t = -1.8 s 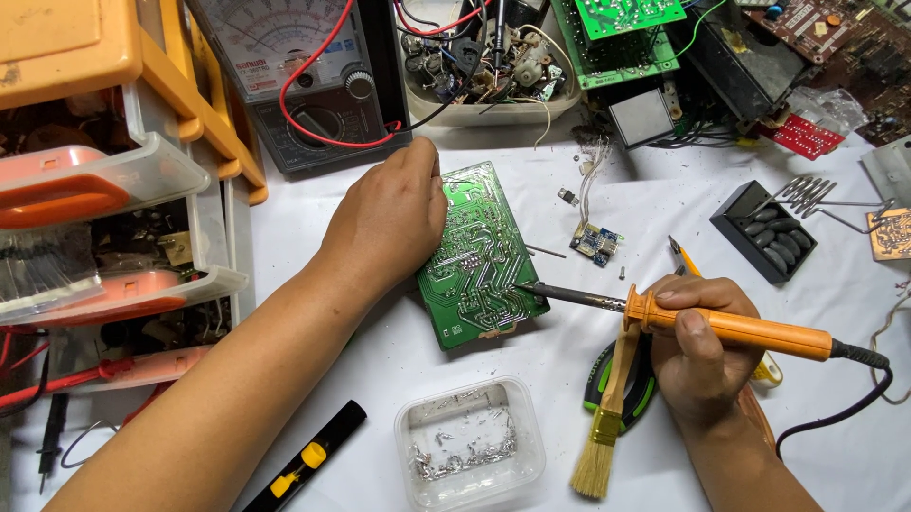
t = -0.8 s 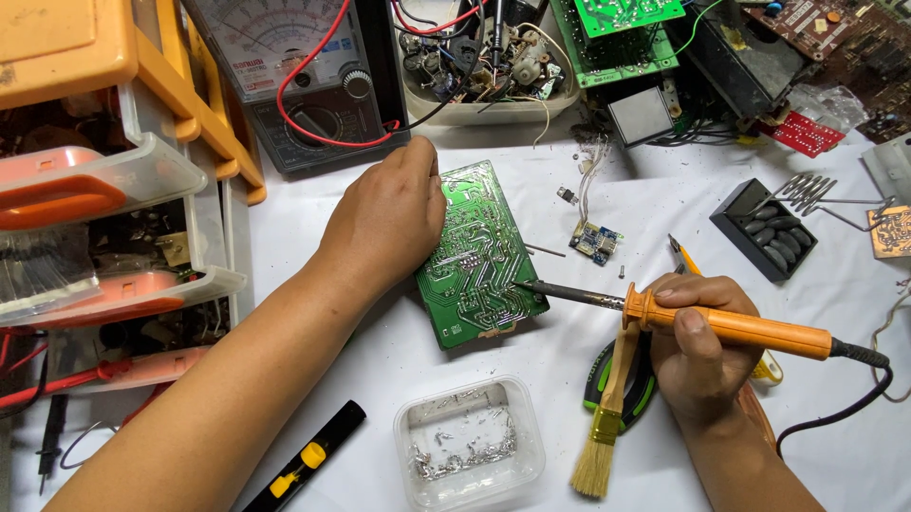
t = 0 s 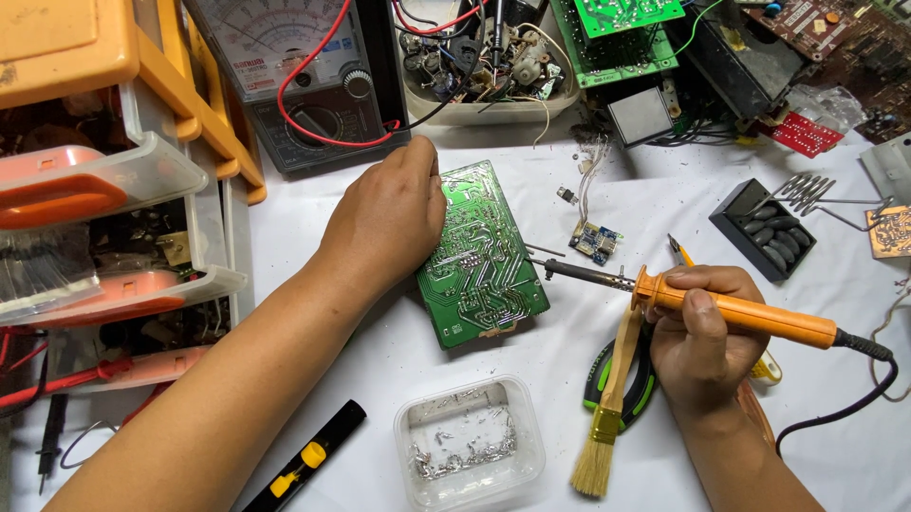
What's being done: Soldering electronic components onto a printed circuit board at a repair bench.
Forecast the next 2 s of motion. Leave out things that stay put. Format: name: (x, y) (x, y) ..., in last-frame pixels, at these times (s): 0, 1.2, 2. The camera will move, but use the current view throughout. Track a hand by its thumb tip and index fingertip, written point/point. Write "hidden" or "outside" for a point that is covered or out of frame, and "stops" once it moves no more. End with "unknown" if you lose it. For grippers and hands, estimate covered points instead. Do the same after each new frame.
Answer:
orange soldering iron: (693, 302) (729, 304) (733, 296)
left hand: (429, 185)/(420, 185) (456, 181)/(450, 178) (461, 190)/(457, 188)
right hand: (695, 296)/(680, 287) (746, 306)/(730, 289) (750, 300)/(731, 285)

